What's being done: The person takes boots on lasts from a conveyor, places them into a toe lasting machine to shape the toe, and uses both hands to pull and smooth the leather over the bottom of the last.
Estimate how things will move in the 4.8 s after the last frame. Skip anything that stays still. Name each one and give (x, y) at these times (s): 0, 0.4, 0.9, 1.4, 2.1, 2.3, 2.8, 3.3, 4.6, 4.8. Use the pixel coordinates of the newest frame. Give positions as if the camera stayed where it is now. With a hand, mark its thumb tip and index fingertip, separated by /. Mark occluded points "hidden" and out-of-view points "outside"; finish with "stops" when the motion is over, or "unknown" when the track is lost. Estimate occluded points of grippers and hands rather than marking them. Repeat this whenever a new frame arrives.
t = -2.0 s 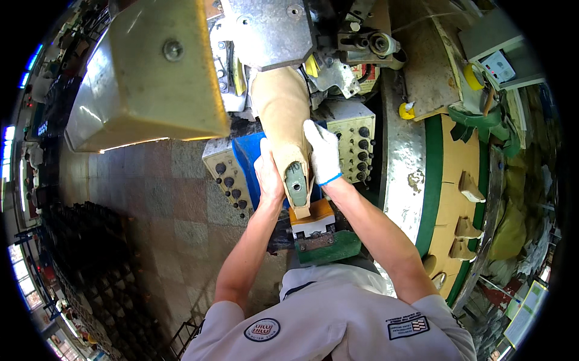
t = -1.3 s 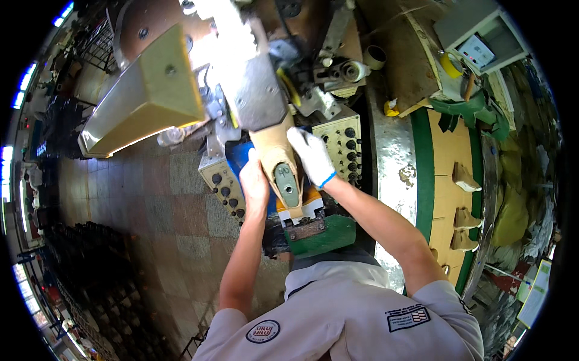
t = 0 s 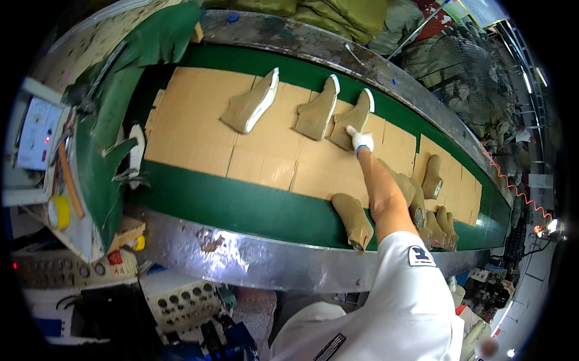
tan suede boot on a last: (351, 122) (342, 142) (205, 322) outside outside outside outside outside (212, 354) (212, 354)
left hand: (183, 351)/(179, 351) (192, 347)/(191, 347) outside outside outside outside outside outside outside outside
right hand: (347, 129)/(360, 132) (342, 152)/(335, 148) (218, 289)/(207, 289) outside outside outside outside outside outside outside

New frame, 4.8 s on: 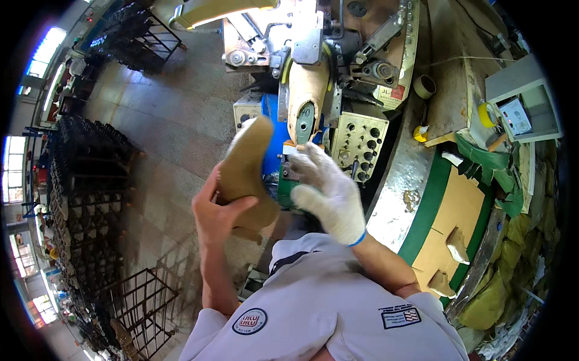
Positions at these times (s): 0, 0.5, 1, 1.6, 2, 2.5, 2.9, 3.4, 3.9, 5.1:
tan suede boot on a last: (246, 176) (416, 210) (448, 263) (439, 277) (410, 284) stops
tan suede boot on a last: (441, 284) (441, 284) (441, 284) (441, 284) (441, 284) (439, 286) (431, 226) (362, 160) (324, 127) (308, 92)
left hand: (256, 195)/(236, 165) (397, 176)/(393, 158) (448, 239)/(444, 233) (444, 264)/(439, 257) (400, 237)/(398, 231) (380, 230)/(377, 228) (430, 193)/(425, 190) (348, 100)/(346, 112) (289, 72)/(303, 85) (289, 89)/(306, 102)
right hand: (299, 189)/(316, 148) (428, 201)/(417, 174) (428, 262)/(448, 234) (438, 272)/(438, 261) (420, 276)/(414, 282) (440, 284)/(438, 283) (439, 237)/(434, 220) (377, 164)/(362, 158) (351, 122)/(334, 121) (330, 88)/(316, 92)

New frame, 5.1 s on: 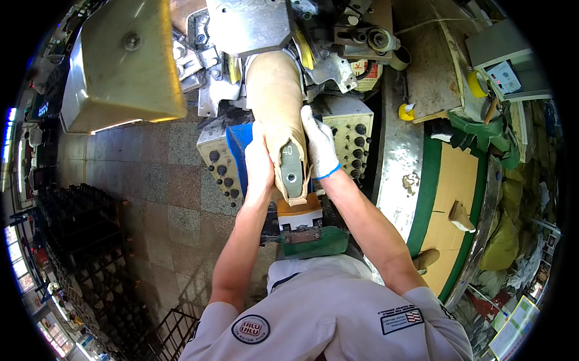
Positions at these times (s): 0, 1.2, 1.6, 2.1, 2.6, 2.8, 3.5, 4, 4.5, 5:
tan suede boot on a last: hidden (273, 187) (239, 230) (391, 251) (453, 245) (455, 245) (433, 271) (425, 272) stops
tan suede boot on a last: (280, 125) (286, 135) stops
tan suede boot on a last: (461, 217) (461, 217) (461, 217) (461, 217) (461, 217) (461, 217) (461, 217) (461, 225) (441, 208) (345, 184)
left hand: (255, 125)/(279, 129) (292, 200)/(283, 200) (250, 250)/(242, 228) (326, 228)/(324, 192) (446, 211)/(443, 201) (453, 215)/(448, 210) (386, 213)/(381, 209) (373, 223)/(368, 221) (414, 177)/(408, 168) (303, 130)/(304, 129)
right hand: (305, 109)/(289, 115) (385, 177)/(377, 163) (369, 194)/(355, 172) (400, 218)/(377, 181) (443, 241)/(450, 209) (450, 238)/(453, 215) (445, 232)/(440, 239) (456, 221)/(454, 225) (443, 209)/(430, 192) (375, 170)/(354, 161)

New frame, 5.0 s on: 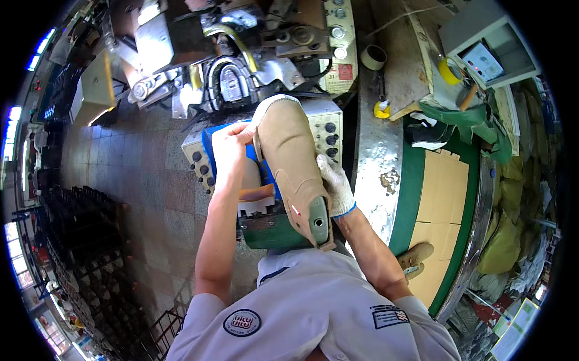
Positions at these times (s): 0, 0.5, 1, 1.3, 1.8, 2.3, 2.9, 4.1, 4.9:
tan suede boot on a last: (251, 176) (251, 176) (251, 176) hidden hidden hidden (250, 178) (281, 224) (372, 248)
tan suede boot on a last: (292, 170) (256, 162) (240, 154) (226, 131) (223, 122) (223, 120) (287, 182) stops
left hand: (254, 124)/(257, 123) (215, 102)/(225, 124) (202, 100)/(217, 104) (220, 127)/(230, 126) (221, 127)/(241, 129) (221, 124)/(245, 129) (257, 193)/(246, 191) (251, 214)/(254, 196) (379, 208)/(381, 219)
right hand: (321, 156)/(306, 150) (290, 149)/(278, 146) (280, 134)/(270, 134) (261, 113)/(261, 109) (258, 106)/(252, 107) (261, 105)/(250, 114) (343, 166)/(332, 156) (292, 233)/(278, 183) (360, 258)/(358, 218)

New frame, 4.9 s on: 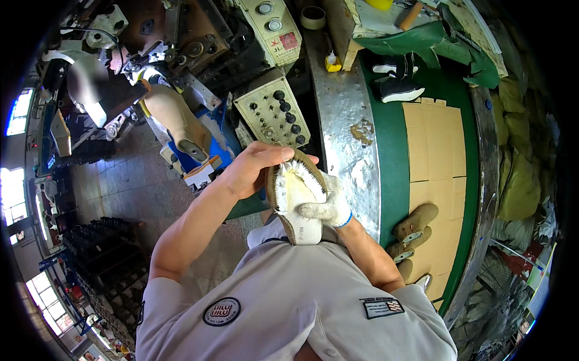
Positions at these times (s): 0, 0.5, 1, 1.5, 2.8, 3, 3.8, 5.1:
tan suede boot on a last: (297, 197) (319, 200) (316, 199) (317, 197) (418, 190) (419, 194) (411, 206) (411, 206)
tan suede boot on a last: (176, 126) (176, 126) (176, 126) (176, 126) (176, 126) (176, 126) (223, 161) (249, 169)
left hand: (288, 151)/(309, 164) (314, 169)/(323, 171) (312, 175)/(319, 171) (314, 172)/(319, 165) (184, 171)/(188, 170) (196, 182)/(202, 177) (255, 186)/(262, 182) (223, 164)/(234, 145)
right hand: (299, 213)/(294, 171) (314, 219)/(309, 179) (313, 219)/(307, 182) (320, 214)/(306, 174) (409, 174)/(420, 181) (404, 200)/(412, 199) (363, 191)/(370, 183) (289, 134)/(259, 115)

